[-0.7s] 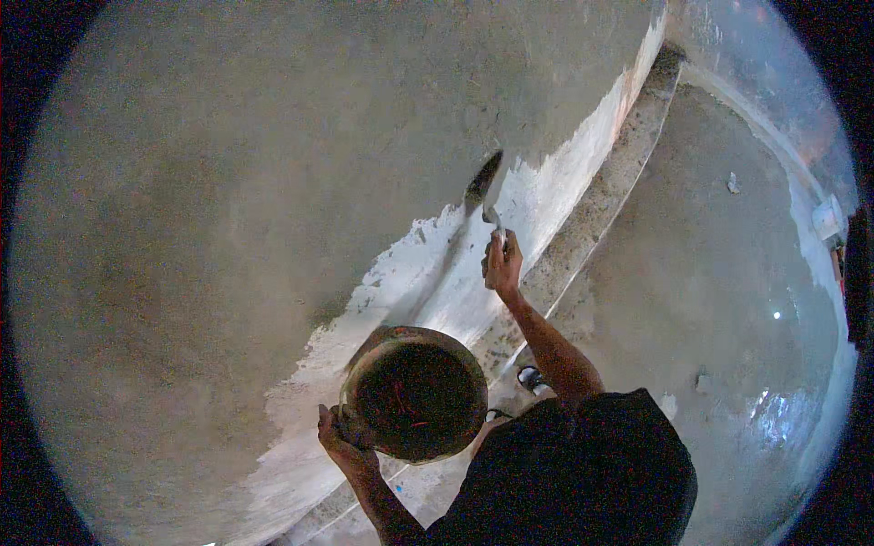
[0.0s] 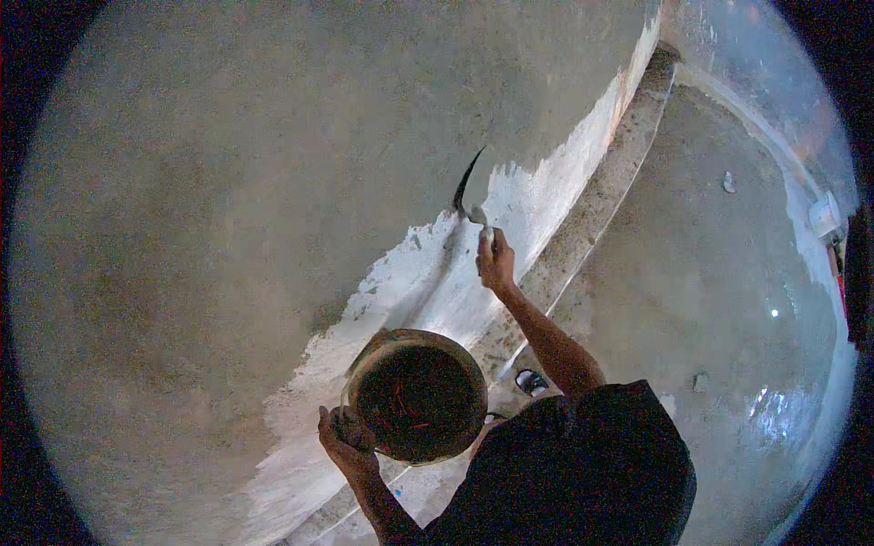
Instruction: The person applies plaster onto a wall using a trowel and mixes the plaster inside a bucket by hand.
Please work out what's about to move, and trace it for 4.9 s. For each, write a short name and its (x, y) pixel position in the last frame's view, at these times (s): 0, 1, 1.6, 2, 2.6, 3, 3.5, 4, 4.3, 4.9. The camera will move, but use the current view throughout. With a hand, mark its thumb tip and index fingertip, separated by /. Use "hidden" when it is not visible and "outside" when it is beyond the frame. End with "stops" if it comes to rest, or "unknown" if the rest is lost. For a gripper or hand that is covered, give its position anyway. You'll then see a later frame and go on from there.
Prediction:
pointed plastering trowel: (478, 205) (489, 223) (477, 231) (439, 261) (444, 258) (476, 206) (481, 213) (483, 234) (446, 255) (438, 261)
left hand: (319, 411)/(341, 422) (323, 410)/(346, 424) (322, 411)/(346, 425) (323, 411)/(350, 420) (327, 411)/(351, 420) (331, 399)/(359, 410) (334, 403)/(359, 410) (332, 406)/(357, 411) (342, 412)/(352, 406) (336, 410)/(361, 411)
right hand: (484, 235)/(482, 244) (490, 253)/(488, 263) (489, 254)/(483, 267) (462, 274)/(464, 281) (467, 272)/(469, 281) (482, 233)/(480, 244) (487, 236)/(486, 235) (492, 257)/(489, 260) (457, 275)/(462, 278) (461, 275)/(459, 283)

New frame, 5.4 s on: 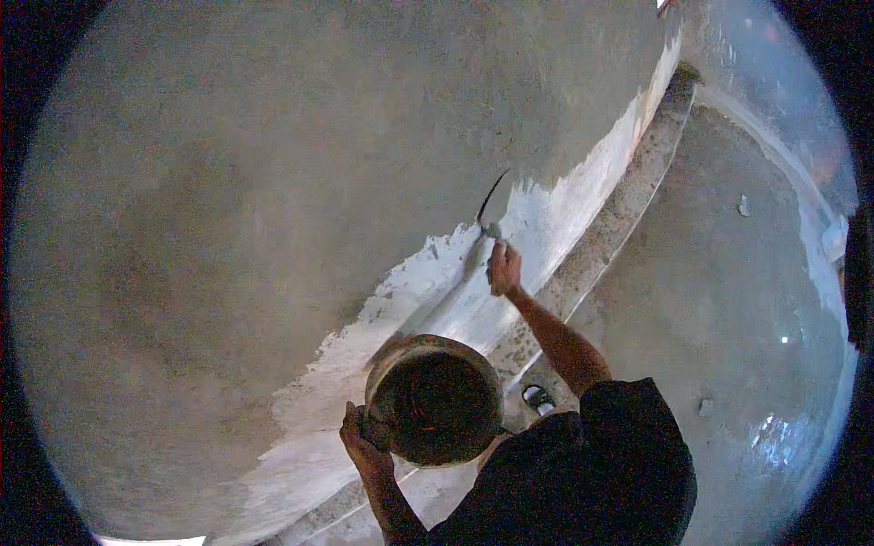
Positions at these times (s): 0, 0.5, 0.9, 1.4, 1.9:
pointed plastering trowel: (494, 221) (498, 214) (475, 274) (471, 330) (444, 421)
round plaster bucket: (434, 400) (432, 397) (440, 406) (417, 431) (391, 481)
left hand: (346, 410)/(370, 417) (369, 417)/(372, 420) (352, 414)/(374, 421) (359, 425)/(375, 435) (340, 469)/(352, 462)
right hand: (495, 246)/(491, 262) (502, 240)/(496, 251) (485, 300)/(492, 298) (530, 338)/(529, 317) (462, 416)/(454, 404)

